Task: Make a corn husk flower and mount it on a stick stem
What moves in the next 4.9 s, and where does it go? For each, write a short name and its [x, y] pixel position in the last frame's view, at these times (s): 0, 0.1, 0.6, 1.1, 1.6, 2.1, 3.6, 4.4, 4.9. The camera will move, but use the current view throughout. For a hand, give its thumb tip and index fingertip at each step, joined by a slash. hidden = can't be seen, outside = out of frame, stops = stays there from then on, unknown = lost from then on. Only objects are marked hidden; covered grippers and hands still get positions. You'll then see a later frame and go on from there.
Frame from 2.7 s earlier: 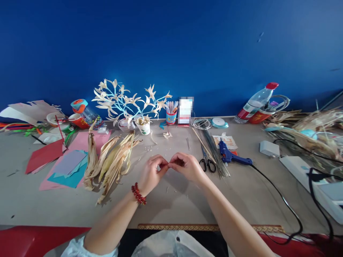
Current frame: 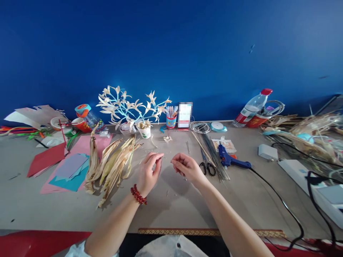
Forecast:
thin corn husk strip: [168, 160] [168, 160] [168, 166] [168, 164] [168, 163] [169, 164] stops
left hand: [160, 160]/[165, 155] [162, 161]/[165, 159] [166, 162]/[165, 161] [166, 163]/[166, 162] [165, 162]/[166, 164] [167, 163]/[167, 166] [166, 165]/[168, 168] stops

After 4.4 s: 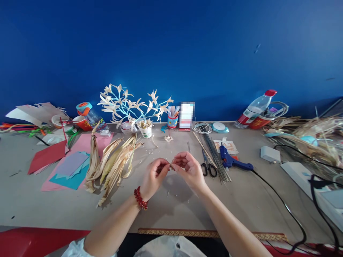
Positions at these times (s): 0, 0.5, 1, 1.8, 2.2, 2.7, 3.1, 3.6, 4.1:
right hand: [172, 165]/[176, 160] [176, 166]/[172, 166] [174, 166]/[170, 167] [174, 166]/[171, 168] [176, 165]/[174, 167] [179, 162]/[178, 162] [179, 160]/[180, 161] [181, 159]/[182, 160] [182, 157]/[184, 159]

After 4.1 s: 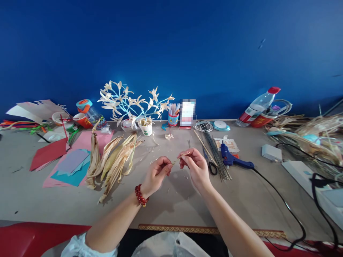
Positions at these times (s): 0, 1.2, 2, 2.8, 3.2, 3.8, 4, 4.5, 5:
right hand: [183, 155]/[184, 156] [181, 156]/[181, 158] [182, 155]/[183, 157] [175, 162]/[169, 161] [176, 163]/[172, 164] [173, 163]/[171, 164] [175, 164]/[174, 166] stops

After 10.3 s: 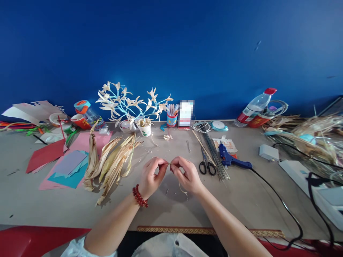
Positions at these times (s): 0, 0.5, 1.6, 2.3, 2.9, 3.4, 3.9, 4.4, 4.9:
thin corn husk strip: [170, 166] [170, 164] [170, 166] [167, 167] [168, 168] [166, 168] [168, 166] [166, 172] [166, 167]
left hand: [165, 166]/[167, 167] [166, 167]/[170, 168] [164, 166]/[169, 165] [164, 164]/[167, 164] [166, 165]/[168, 164] [166, 165]/[167, 165] [167, 164]/[168, 163] [166, 161]/[167, 158] [166, 161]/[165, 158]
right hand: [174, 166]/[173, 171] [174, 166]/[170, 166] [174, 166]/[172, 169] [170, 168]/[169, 173] [169, 167]/[168, 170] [169, 169]/[168, 173] [168, 168]/[167, 172] [193, 143]/[193, 144] unknown

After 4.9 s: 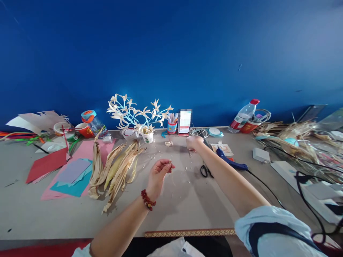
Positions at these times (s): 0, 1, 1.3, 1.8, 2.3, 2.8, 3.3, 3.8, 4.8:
short thin wire: [190, 152] [189, 150] [188, 149] [180, 158] [179, 163] stops

